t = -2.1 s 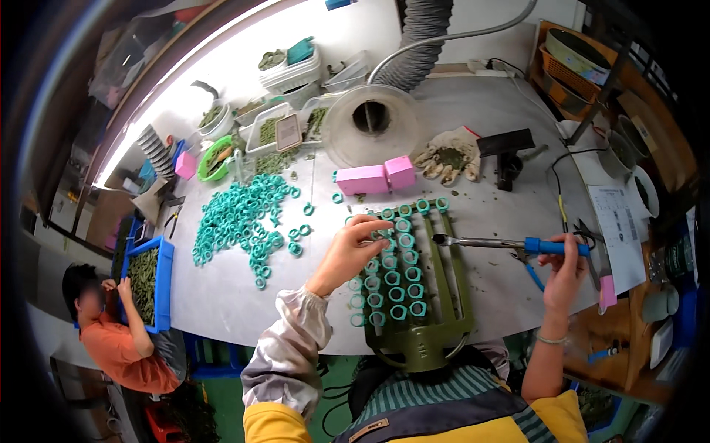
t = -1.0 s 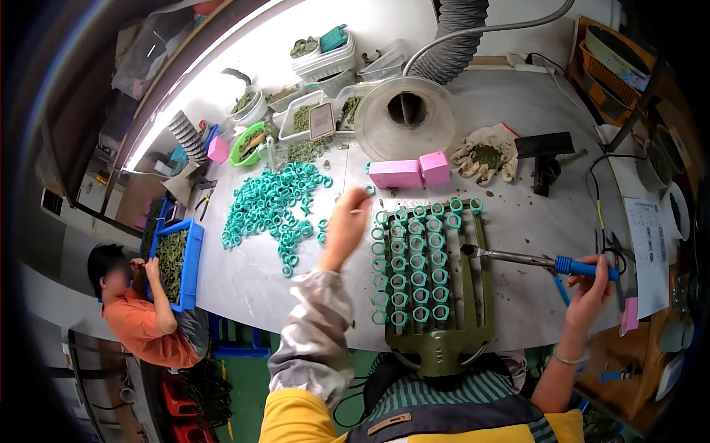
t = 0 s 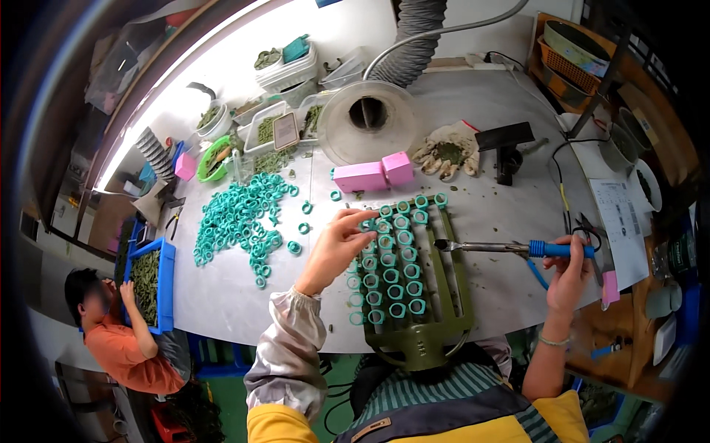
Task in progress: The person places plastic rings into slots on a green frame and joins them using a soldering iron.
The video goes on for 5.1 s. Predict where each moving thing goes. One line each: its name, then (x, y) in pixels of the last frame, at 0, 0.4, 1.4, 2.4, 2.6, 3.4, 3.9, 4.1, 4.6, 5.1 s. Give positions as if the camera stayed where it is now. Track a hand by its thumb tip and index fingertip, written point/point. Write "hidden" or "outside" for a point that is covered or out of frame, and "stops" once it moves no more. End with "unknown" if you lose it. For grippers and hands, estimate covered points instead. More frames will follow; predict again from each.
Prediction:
blue-handled soldering iron: (516, 248) (510, 247) (513, 258) (521, 264) (520, 267) (523, 270) (516, 271) (533, 274) stops
teal plastic ring: (367, 225) (423, 232) stops
teal plastic ring: hidden hidden (272, 220) (433, 248) stops
teal plastic ring: hidden hidden hidden hidden hidden (404, 261) (432, 268) stops
left hand: (375, 236)/(377, 216) (421, 241)/(426, 226) (279, 225)/(270, 215) (431, 257)/(438, 241) (320, 220)/(321, 207) (403, 267)/(413, 250) (425, 277)/(435, 261) (394, 254)/(399, 233) (295, 254)/(297, 253) (288, 240)/(286, 240)
right hand: (577, 238)/(561, 243) (566, 239)/(551, 243) (577, 244)/(562, 250) (582, 251)/(567, 254) (583, 250)/(567, 257) (584, 256)/(569, 260) (576, 257)/(562, 261) (595, 260)/(581, 263) (596, 252)/(580, 263) (602, 254)/(584, 263)

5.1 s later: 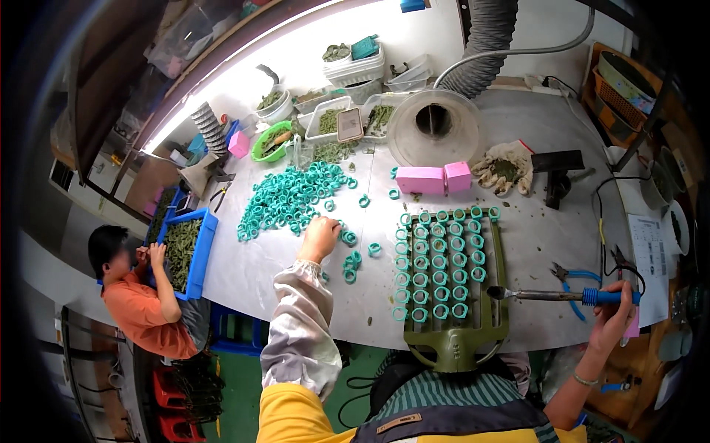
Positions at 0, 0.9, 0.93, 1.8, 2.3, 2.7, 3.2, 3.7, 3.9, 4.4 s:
blue-handled soldering iron: (568, 296) (560, 303) (557, 302) (563, 313) (565, 315) (552, 313) (568, 317) (573, 304) (575, 299) (575, 282)
teal plastic ring: (337, 226) (482, 292) stops
teal plastic ring: hidden hidden hidden (372, 248) (450, 297) (480, 310) stops
left hand: (338, 229)/(336, 229) (473, 302)/(484, 284) (474, 302)/(485, 285) (377, 255)/(369, 253) (446, 306)/(458, 290) (476, 318)/(486, 304) (367, 248)/(372, 237) (363, 209)/(362, 199) (363, 202)/(368, 194) (350, 209)/(349, 199)
right hand: (630, 285)/(614, 292) (615, 293)/(602, 295) (613, 293)/(600, 295) (624, 298)/(608, 304) (622, 302)/(609, 304) (606, 301)/(591, 305) (627, 302)/(612, 308) (633, 293)/(619, 295) (635, 290)/(621, 293) (633, 280)/(618, 284)

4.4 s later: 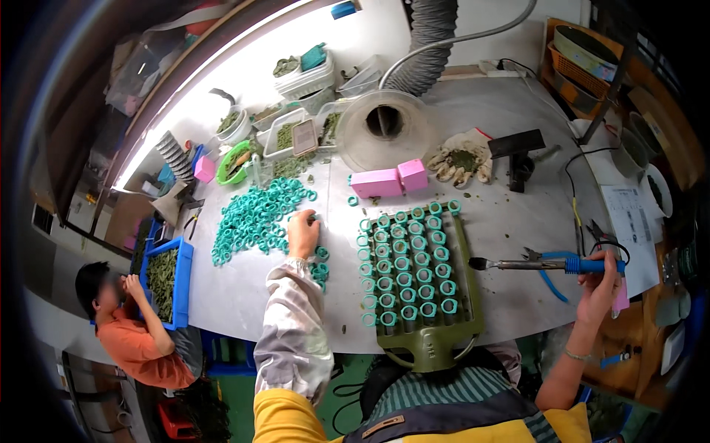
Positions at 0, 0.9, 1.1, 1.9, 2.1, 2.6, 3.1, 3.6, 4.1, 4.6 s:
blue-handled soldering iron: (549, 265) (527, 243) (537, 250) (541, 258) (539, 255) (526, 250) (541, 264) (542, 266) (536, 265) (546, 270)
teal plastic ring: (312, 218) (453, 222) stops
teal plastic ring: hidden hidden hidden (324, 233) (404, 240) (457, 236) stops
teal plastic ring: hidden hidden hidden hidden hidden hidden hidden (319, 245) (456, 253) (460, 251)
left hand: (315, 221)/(312, 212) (447, 230)/(455, 217) (424, 215)/(428, 202) (333, 240)/(334, 225) (403, 252)/(410, 233) (455, 245)/(461, 229) (372, 215)/(366, 212) (324, 250)/(317, 239) (452, 262)/(462, 246) (450, 255)/(458, 239)
right hand: (612, 254)/(595, 261) (577, 239)/(563, 243) (595, 246)/(580, 250) (602, 251)/(586, 257) (598, 248)/(583, 253) (575, 246)/(562, 250) (599, 257)/(584, 261) (602, 258)/(587, 262) (590, 259)/(576, 262) (602, 264)/(588, 266)

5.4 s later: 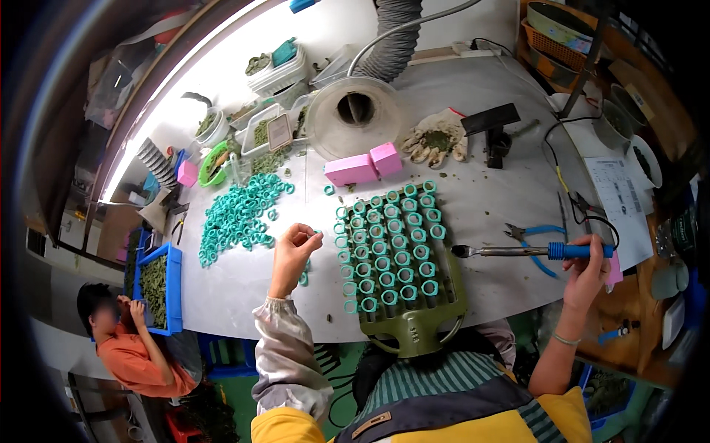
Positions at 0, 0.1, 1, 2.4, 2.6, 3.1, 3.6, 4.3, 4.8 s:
blue-handled soldering iron: (535, 251) (535, 252) (536, 259) (526, 264) (538, 268) (545, 271) (553, 272) (551, 278) (535, 278)
teal plastic ring: (317, 235) (331, 233) (445, 248) stops
teal plastic ring: hidden hidden hidden hidden hidden (301, 273) (289, 272) (368, 276) (455, 286)
left hand: (320, 236)/(315, 238) (338, 236)/(336, 229) (443, 257)/(451, 239) (446, 273)/(456, 256) (447, 276)/(455, 258) (306, 278)/(303, 272) (288, 275)/(289, 260) (370, 286)/(373, 267) (450, 294)/(460, 277)
right hand: (598, 238)/(580, 246) (598, 240)/(581, 247) (597, 246)/(581, 250) (582, 252)/(569, 252) (598, 252)/(585, 254) (611, 252)/(595, 259) (615, 253)/(600, 262) (614, 259)/(597, 266) (595, 259)/(581, 261)

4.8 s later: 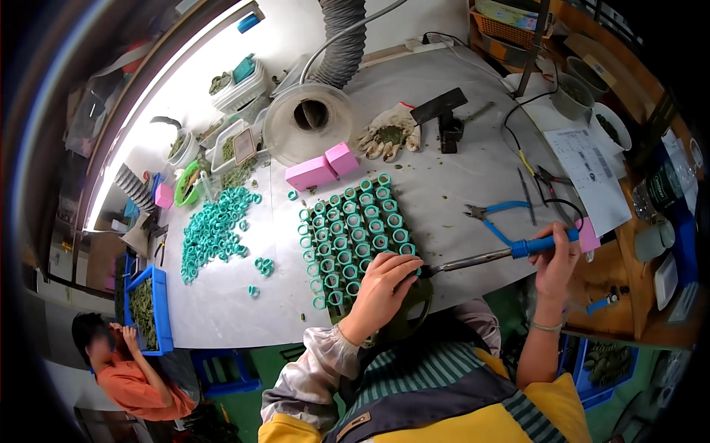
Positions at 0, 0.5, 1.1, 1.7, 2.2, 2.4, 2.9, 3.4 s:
blue-handled soldering iron: (499, 254) (522, 243) (525, 212) (535, 187) (532, 185) (526, 183) (502, 182) (384, 197)
olive green slotted frame: (367, 262) (367, 262) (378, 263) (355, 239) (380, 237) (381, 242) stops
left hand: (414, 280)/(421, 262) (383, 281)/(383, 259) (364, 330)/(361, 305) (422, 332)/(404, 291) (453, 275)/(430, 260) (452, 271)/(432, 260) (273, 264)/(267, 261) (306, 216)/(306, 207)
right hand: (561, 226)/(546, 230) (583, 220)/(567, 229) (590, 198)/(576, 207) (595, 198)/(582, 198) (590, 198)/(577, 195) (591, 196)/(576, 193) (572, 183)/(555, 185) (440, 177)/(426, 186)

